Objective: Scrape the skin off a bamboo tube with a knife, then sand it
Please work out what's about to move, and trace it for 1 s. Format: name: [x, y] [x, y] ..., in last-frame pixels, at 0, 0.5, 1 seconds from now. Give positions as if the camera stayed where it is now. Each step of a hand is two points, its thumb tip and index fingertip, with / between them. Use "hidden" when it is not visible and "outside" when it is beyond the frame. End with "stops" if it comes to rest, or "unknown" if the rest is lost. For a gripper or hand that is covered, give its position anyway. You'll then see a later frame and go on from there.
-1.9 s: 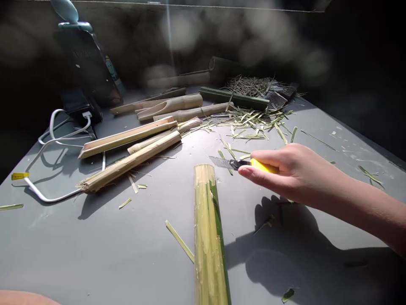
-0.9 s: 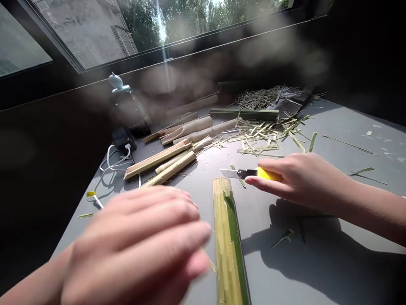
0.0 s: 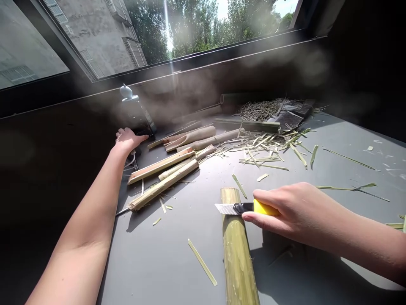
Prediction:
yellow utility knife: [255, 208] [262, 183] [262, 197]
right hand: [245, 215]/[275, 213] [249, 201]/[284, 204] [251, 204]/[284, 205]

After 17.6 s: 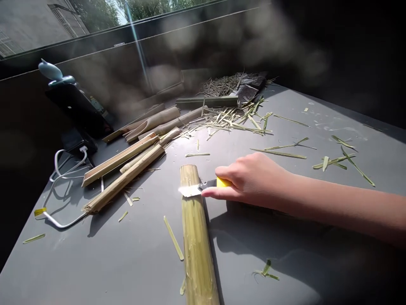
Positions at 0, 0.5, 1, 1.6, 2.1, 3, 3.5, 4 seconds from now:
yellow utility knife: [217, 183] [237, 131] [242, 117] [254, 104] [262, 96] [254, 101] [248, 116] [257, 115]
thick scraped bamboo tube: [197, 237] [175, 209] [160, 188] [142, 162] [164, 227] stops
green unscraped bamboo tube: [198, 76] [198, 76] [198, 76] [198, 76] [198, 76] outside [124, 155] [148, 107]
right hand: [206, 181]/[235, 177] [223, 134]/[254, 138] [237, 126]/[248, 126] [247, 110]/[258, 118] [252, 99]/[255, 104] [241, 110]/[241, 111] [239, 122]/[250, 126] [243, 120]/[240, 124]

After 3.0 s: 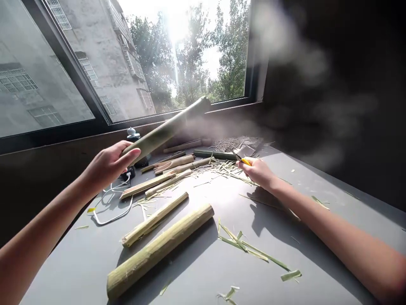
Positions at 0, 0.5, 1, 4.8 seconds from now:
yellow utility knife: [245, 161] [239, 171] [250, 170] [251, 188]
green unscraped bamboo tube: [166, 131] [157, 182] [176, 155] [180, 172]
left hand: [141, 153]/[139, 154] [128, 184]/[128, 183] [153, 146]/[152, 153] [137, 162]/[134, 160]
right hand: [235, 165]/[237, 165] [233, 174]/[241, 177] [238, 172]/[238, 174] [249, 194]/[249, 190]

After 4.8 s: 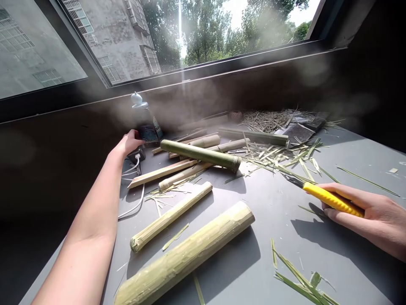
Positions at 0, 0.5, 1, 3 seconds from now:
left hand: [145, 138]/[141, 136] [142, 118]/[131, 111] [152, 119]/[134, 108] unknown

